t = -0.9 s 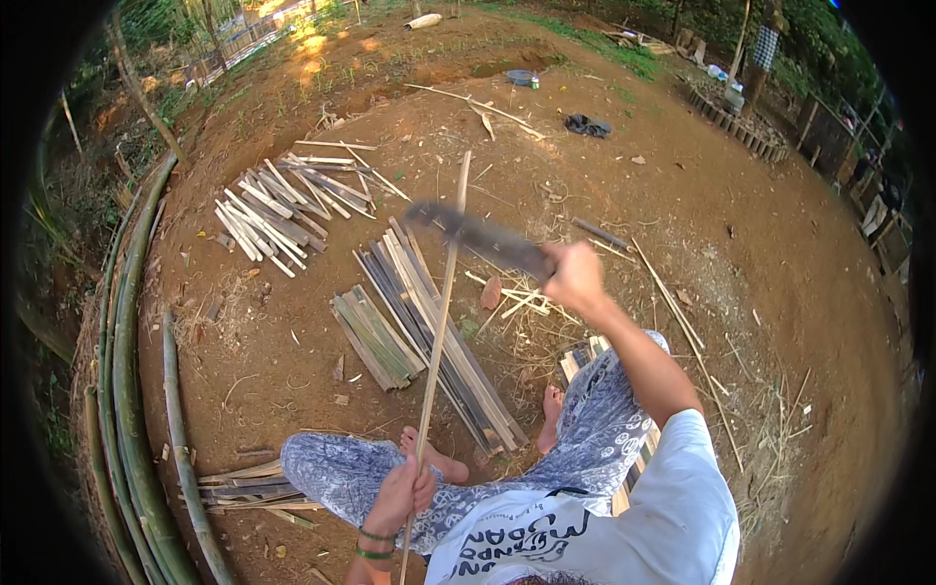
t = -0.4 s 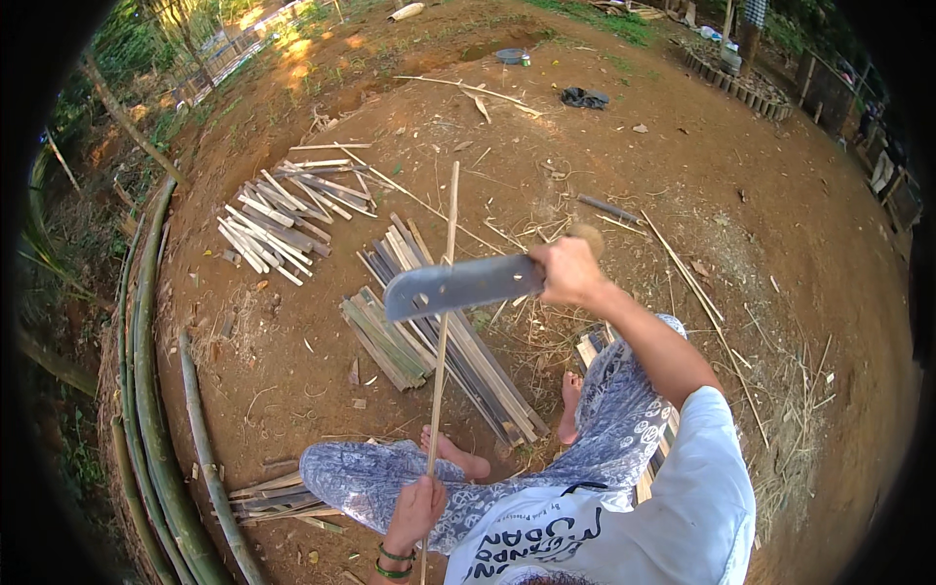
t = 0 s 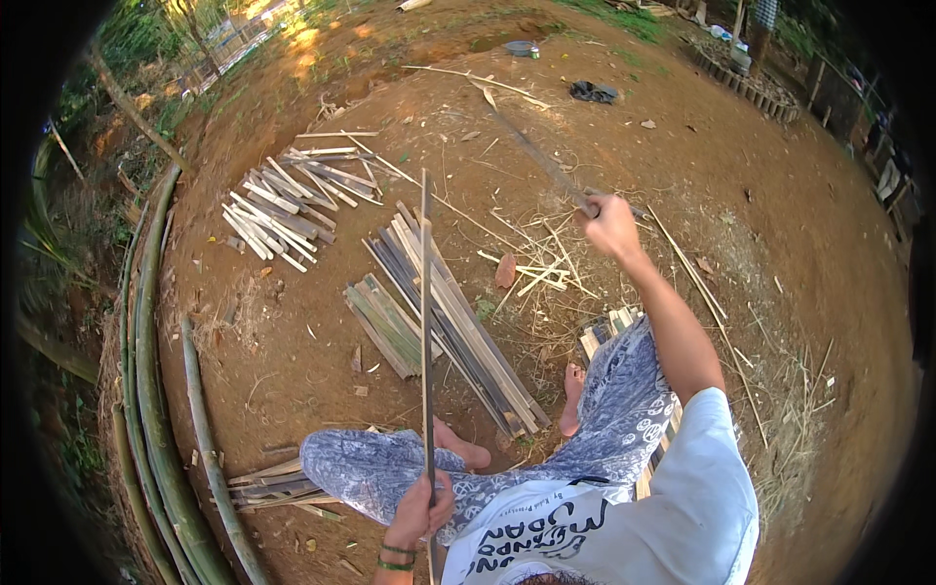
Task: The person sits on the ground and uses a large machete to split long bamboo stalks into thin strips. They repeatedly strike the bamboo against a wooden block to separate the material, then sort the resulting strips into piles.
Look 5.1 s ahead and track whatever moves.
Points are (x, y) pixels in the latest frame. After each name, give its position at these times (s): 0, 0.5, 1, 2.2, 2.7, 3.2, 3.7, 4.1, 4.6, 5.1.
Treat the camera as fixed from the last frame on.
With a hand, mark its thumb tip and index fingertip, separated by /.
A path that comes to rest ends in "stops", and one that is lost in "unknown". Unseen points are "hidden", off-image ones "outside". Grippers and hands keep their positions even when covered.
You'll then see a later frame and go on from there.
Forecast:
machete with wooden handle: (556, 175) (477, 309) (564, 180) (502, 214) (474, 293) (548, 170) (458, 327) (556, 172) (505, 200) (530, 214)
long bamboo strip with dark skin: (427, 366) (447, 351) (410, 355) (465, 344) (460, 337) (468, 354) (442, 343) (451, 358) (314, 312) (421, 304)
left hand: (423, 475)/(448, 493) (445, 431)/(451, 454) (410, 450)/(446, 456) (450, 433)/(461, 450) (450, 450)/(455, 465) (442, 485)/(444, 503) (427, 410)/(443, 443) (416, 475)/(431, 504) (301, 267)/(319, 271) (406, 285)/(411, 283)
right hand: (584, 218)/(582, 214) (530, 302)/(525, 287) (579, 221)/(579, 216) (538, 260)/(533, 244) (532, 275)/(534, 264) (563, 217)/(565, 217) (507, 321)/(501, 305) (566, 215)/(573, 223) (521, 250)/(530, 262) (526, 246)/(541, 262)

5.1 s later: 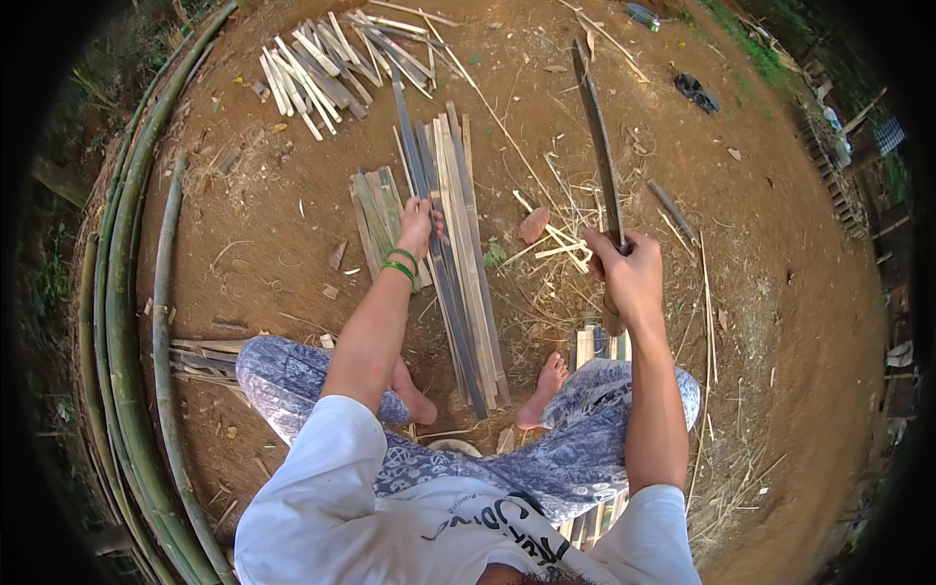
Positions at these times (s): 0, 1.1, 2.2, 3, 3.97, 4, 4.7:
machete with wooden handle: (608, 197) (594, 244) (561, 333) (570, 338) (561, 335) (561, 335) (507, 203)
long bamboo strip with dark skin: (429, 227) (443, 268) hidden hidden hidden hidden hidden
dark flat bamboo strip: hidden hidden hidden (241, 350) (234, 305) (228, 302) (191, 173)
left hand: (420, 199)/(427, 198) (436, 239)/(430, 231) (261, 364)/(267, 369) (294, 341)/(292, 352) (226, 309)/(238, 286) (222, 305)/(235, 282) (185, 216)/(237, 189)
right hand: (587, 233)/(593, 258) (572, 270)/(574, 262) (557, 347)/(564, 337) (562, 345)/(570, 339) (544, 339)/(562, 334) (544, 339)/(562, 334) (517, 261)/(527, 253)

